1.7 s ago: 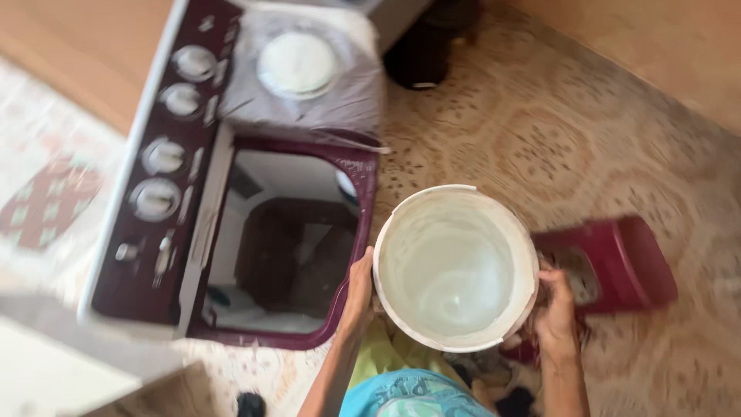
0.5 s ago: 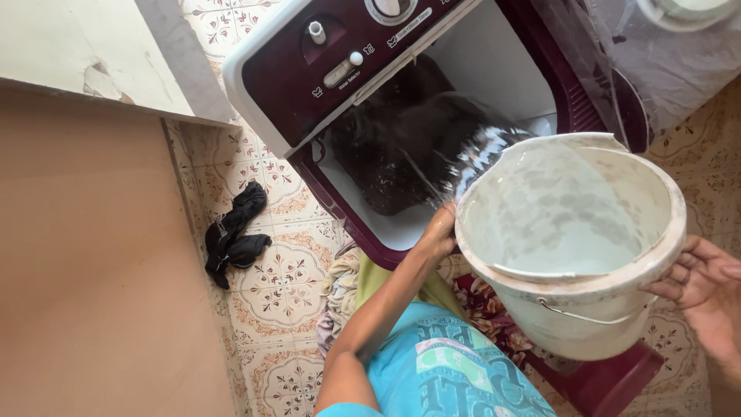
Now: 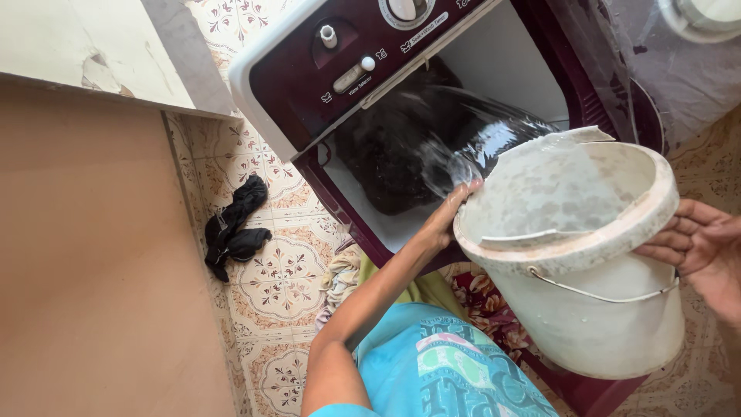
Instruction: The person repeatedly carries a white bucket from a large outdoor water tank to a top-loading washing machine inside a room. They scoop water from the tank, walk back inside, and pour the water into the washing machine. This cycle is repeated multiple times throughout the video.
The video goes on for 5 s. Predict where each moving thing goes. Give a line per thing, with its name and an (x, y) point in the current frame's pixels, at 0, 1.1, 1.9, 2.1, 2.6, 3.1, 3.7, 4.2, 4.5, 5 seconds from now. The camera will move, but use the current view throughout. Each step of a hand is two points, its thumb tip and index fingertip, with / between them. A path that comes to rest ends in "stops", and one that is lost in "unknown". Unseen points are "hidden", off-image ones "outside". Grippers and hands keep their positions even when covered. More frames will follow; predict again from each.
white plastic bucket: (572, 246) (568, 247) (557, 264) (495, 272) (74, 242) outside outside outside outside outside
left hand: (475, 183)/(479, 186) (461, 180)/(472, 200) (449, 217)/(448, 201) (374, 214)/(377, 200) outside outside outside outside outside outside
right hand: (696, 221)/(657, 212) (642, 164)/(607, 150) (713, 396)/(659, 337) outside/(613, 349) (263, 275)/(237, 250) outside outside outside outside outside

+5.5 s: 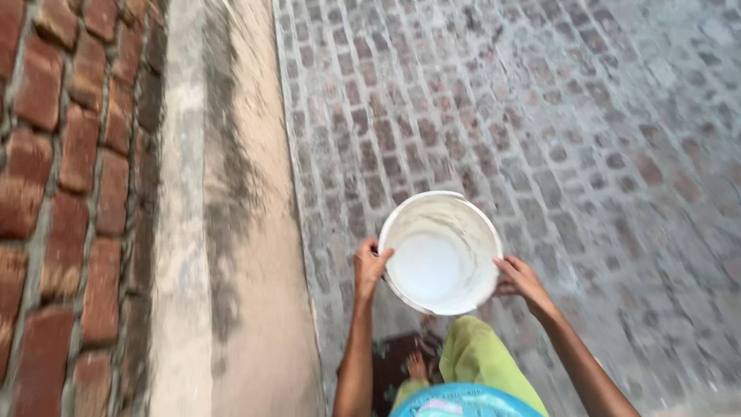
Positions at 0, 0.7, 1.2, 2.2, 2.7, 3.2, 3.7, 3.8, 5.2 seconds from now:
white plastic bucket: (440, 254) (456, 45) outside outside outside outside outside outside outside
left hand: (392, 249)/(381, 246) (418, 39)/(408, 47) outside outside outside outside outside outside outside
right hand: (499, 260)/(494, 264) (493, 48)/(493, 52) outside outside outside outside outside outside outside

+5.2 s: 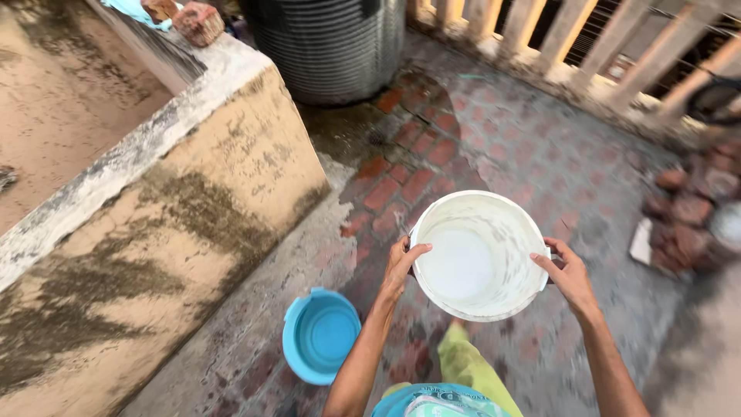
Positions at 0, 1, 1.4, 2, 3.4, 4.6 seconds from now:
white plastic bucket: (479, 255) outside outside outside outside outside
left hand: (427, 248)/(424, 243) outside outside outside outside outside
right hand: (534, 257)/(539, 241) outside outside outside outside outside

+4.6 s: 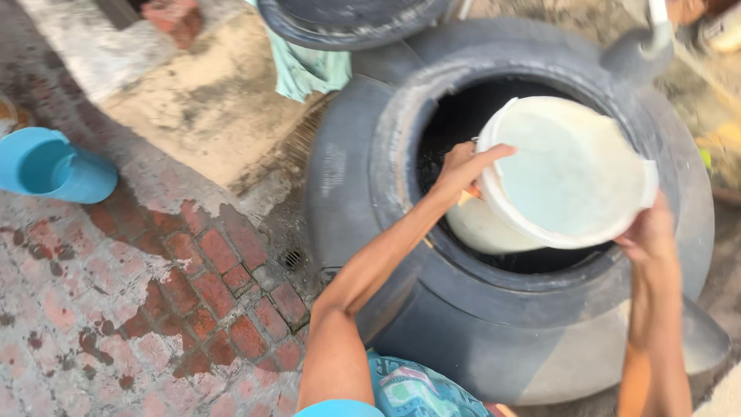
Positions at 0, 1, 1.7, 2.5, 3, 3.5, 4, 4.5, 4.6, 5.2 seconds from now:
white plastic bucket: (553, 176) (147, 390) outside outside outside outside outside outside outside outside
left hand: (505, 152)/(496, 162) outside outside outside outside outside outside outside outside outside
right hand: (648, 178)/(614, 176) (251, 290)/(248, 304) outside outside outside outside outside outside outside outside

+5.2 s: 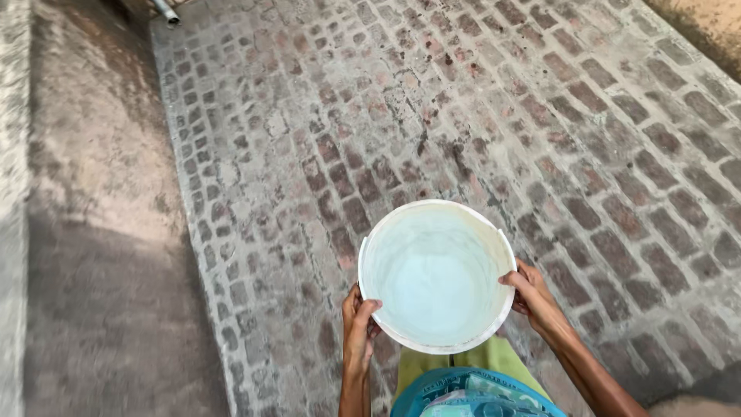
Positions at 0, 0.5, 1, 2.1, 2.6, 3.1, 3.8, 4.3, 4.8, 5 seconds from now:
white plastic bucket: (437, 277) (432, 58) outside outside outside outside outside outside outside outside
left hand: (379, 304)/(379, 294) (389, 74)/(389, 77) outside outside outside outside outside outside outside outside
right hand: (505, 283)/(495, 269) (481, 46)/(475, 51) outside outside outside outside outside outside outside outside

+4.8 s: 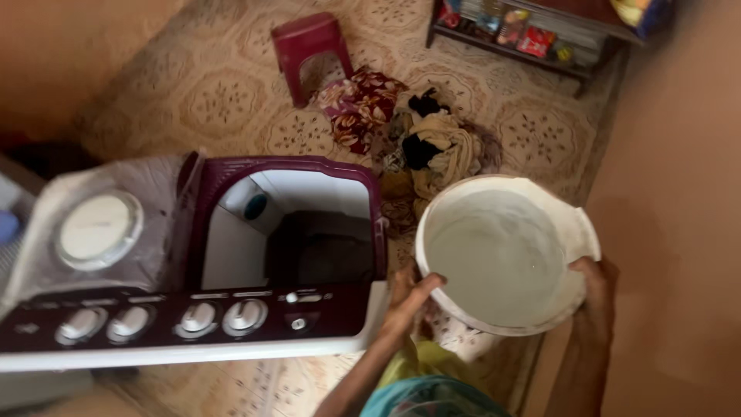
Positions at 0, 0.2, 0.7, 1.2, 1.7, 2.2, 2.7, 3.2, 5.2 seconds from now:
white plastic bucket: (507, 256) (487, 203) (426, 122) (354, 72) (285, 91) (274, 116) (277, 122) (264, 129) (220, 128)
left hand: (439, 278)/(438, 270) (432, 230)/(427, 223) (390, 150)/(381, 154) (348, 108)/(341, 115) (317, 132)/(301, 142) (312, 166)/(320, 154) (311, 184)/(310, 180) (312, 198)/(310, 188) (315, 175)/(300, 189)
right hand: (575, 263)/(566, 246) (548, 199)/(536, 188) (473, 106)/(464, 107) (376, 36)/(364, 40) (290, 53)/(280, 59) (250, 64)/(254, 70) (227, 88)/(247, 88) (209, 145)/(227, 140) unknown

